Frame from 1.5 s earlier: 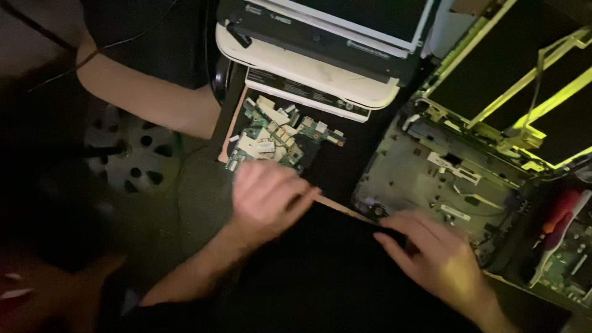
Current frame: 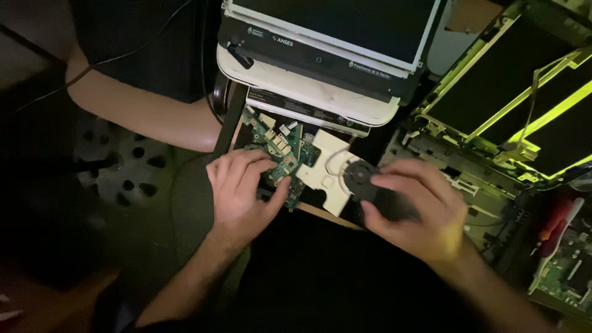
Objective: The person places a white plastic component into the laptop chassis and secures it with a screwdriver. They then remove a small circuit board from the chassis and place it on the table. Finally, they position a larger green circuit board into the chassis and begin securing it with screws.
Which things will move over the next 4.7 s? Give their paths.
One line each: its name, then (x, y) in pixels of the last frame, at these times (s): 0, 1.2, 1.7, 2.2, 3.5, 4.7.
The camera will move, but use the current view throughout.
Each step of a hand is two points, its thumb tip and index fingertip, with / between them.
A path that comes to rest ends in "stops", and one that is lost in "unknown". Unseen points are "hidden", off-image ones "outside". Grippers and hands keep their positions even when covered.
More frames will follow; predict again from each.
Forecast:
white plate with black round part and wire: (337, 174) (451, 231) (443, 244) (370, 181) (438, 193) (411, 188)
grey flat cable with white tip: (485, 211) (485, 211) (485, 211) (451, 199) (461, 200) (456, 200)
left hand: (286, 174)/(275, 166) (421, 239)/(427, 228) (415, 232)/(414, 214) (350, 179)/(352, 159) (390, 201)/(410, 170) (372, 194)/(394, 158)
right hand: (364, 199)/(377, 178) (482, 222)/(504, 198) (447, 235)/(460, 199) (466, 216)/(474, 195) (463, 208)/(508, 170) (457, 207)/(489, 174)

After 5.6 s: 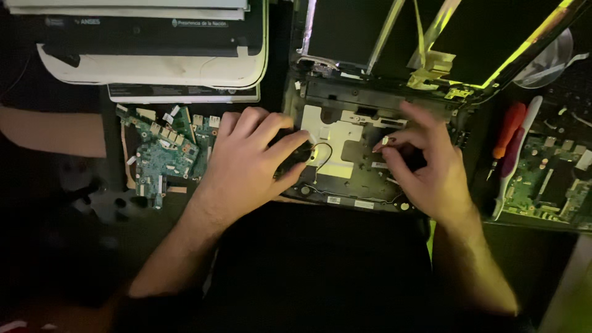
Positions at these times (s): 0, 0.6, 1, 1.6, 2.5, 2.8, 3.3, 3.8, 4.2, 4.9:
red-orange screwdriver: (507, 134) (507, 134) (507, 134) (507, 127) (506, 135) (479, 172) (478, 176) (494, 179) (568, 203) (583, 186)
round metal tin of screws: (545, 60) (545, 60) (545, 60) (545, 60) (535, 89) (503, 131) (496, 137) stops
grey flat cable with white tip: (387, 142) (402, 144) (413, 146) stops
left hand: (302, 161)/(303, 134) (340, 168)/(345, 143) (344, 187)/(347, 140) (337, 184)/(344, 139) (341, 182)/(341, 143) (341, 178)/(343, 143) (340, 177)/(343, 143) (338, 186)/(335, 140) (338, 183)/(337, 142) (336, 174)/(336, 143)
right hand: (388, 150)/(404, 107) (388, 164)/(395, 133) (478, 166)/(494, 150) (493, 127)/(518, 117) (509, 124)/(515, 127) (483, 163)/(488, 163) (468, 170)/(484, 166) (480, 174)/(490, 164) (574, 196)/(539, 184) (553, 166)/(568, 168)

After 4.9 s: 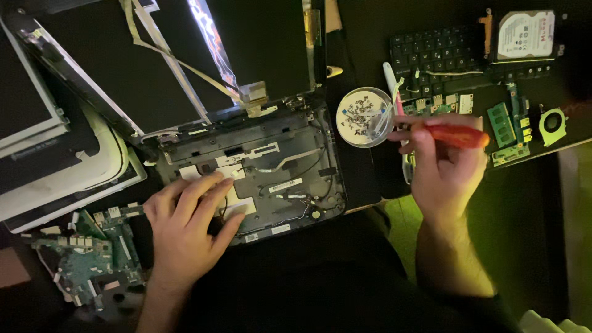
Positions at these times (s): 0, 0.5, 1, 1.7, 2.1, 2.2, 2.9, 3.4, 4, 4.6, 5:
red-orange screwdriver: (448, 135) (422, 115) (406, 147) (411, 125) (407, 110) (406, 109) (437, 150) (417, 115) (416, 114) (427, 111) (421, 115)
white ribbon cable with blue ends: (389, 108) (389, 108) (377, 119) (372, 89) (382, 68) (377, 71) (366, 68) stops
right hand: (420, 125)/(429, 123) (401, 108)/(408, 102) (392, 120)/(373, 106) (403, 87)/(397, 97) (400, 85)/(400, 82) (391, 78)/(399, 77) (395, 138)/(438, 130) (389, 114)/(416, 102) (388, 111)/(413, 102) (398, 113)/(423, 99) (402, 113)/(415, 105)

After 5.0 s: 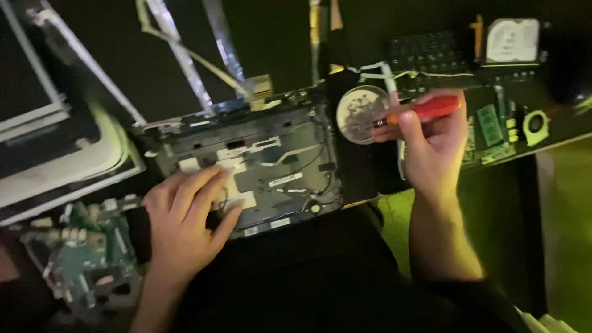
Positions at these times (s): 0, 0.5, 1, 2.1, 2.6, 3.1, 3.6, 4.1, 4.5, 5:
white plate with black round part and wire: (226, 182) (213, 184) (214, 172) (206, 172) (207, 169) (214, 165) stops
red-orange screwdriver: (426, 111) (262, 146) (252, 128) (253, 128) (255, 128) (262, 123) (259, 125) (256, 129) (254, 135) (252, 144)
left hand: (240, 201)/(227, 173) (223, 216)/(209, 204) (234, 194)/(226, 179) (228, 187)/(223, 168) (236, 189)/(223, 167) (246, 192)/(232, 169) stops
right hand: (405, 110)/(419, 102) (246, 167)/(249, 145) (239, 148)/(245, 126) (236, 146)/(249, 123) (237, 147)/(250, 124) (244, 143)/(256, 119) (242, 144)/(255, 120) (238, 145)/(250, 125) (233, 149)/(246, 128) (230, 157)/(235, 132)

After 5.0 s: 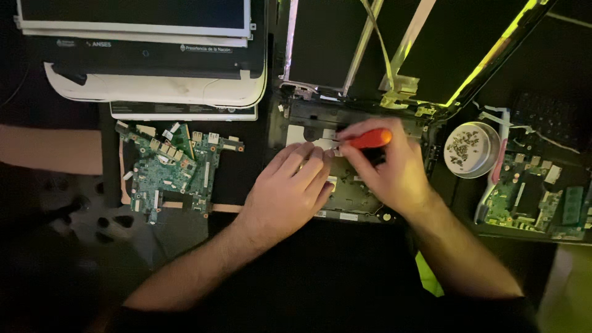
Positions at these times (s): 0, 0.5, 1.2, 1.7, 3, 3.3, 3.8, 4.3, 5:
red-orange screwdriver: (368, 140) (346, 147) (345, 143) (345, 147) (348, 141) (336, 151) (339, 150) hidden hidden
right hand: (339, 144)/(358, 123) (334, 150)/(330, 127) (332, 144)/(341, 134) (335, 149)/(351, 141) (339, 145)/(350, 125) (330, 148)/(343, 141) (344, 145)/(361, 138) (343, 152)/(350, 145) (333, 153)/(343, 147)

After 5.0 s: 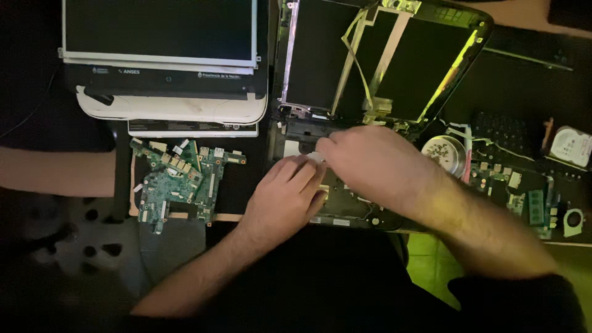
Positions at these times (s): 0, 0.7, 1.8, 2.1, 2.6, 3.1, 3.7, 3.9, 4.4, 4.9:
white plate with black round part and wire: (304, 157) (316, 169) (319, 168) (320, 168) (318, 170) (299, 174) stops
red-orange screwdriver: hidden (384, 237) (467, 200) (478, 204) (497, 194) (338, 161) (314, 138) stops
left hand: (322, 193)/(322, 169) (324, 193)/(325, 172) (327, 188)/(327, 176) (328, 188)/(327, 177) (319, 188)/(319, 172) (282, 188)/(282, 181) (278, 180)/(271, 170) stops
right hand: (327, 162)/(336, 157) (361, 237)/(368, 226) (459, 183)/(468, 189) (468, 190)/(480, 192) (489, 186)/(496, 186) (321, 171)/(333, 159) (300, 145)/(313, 127) stops

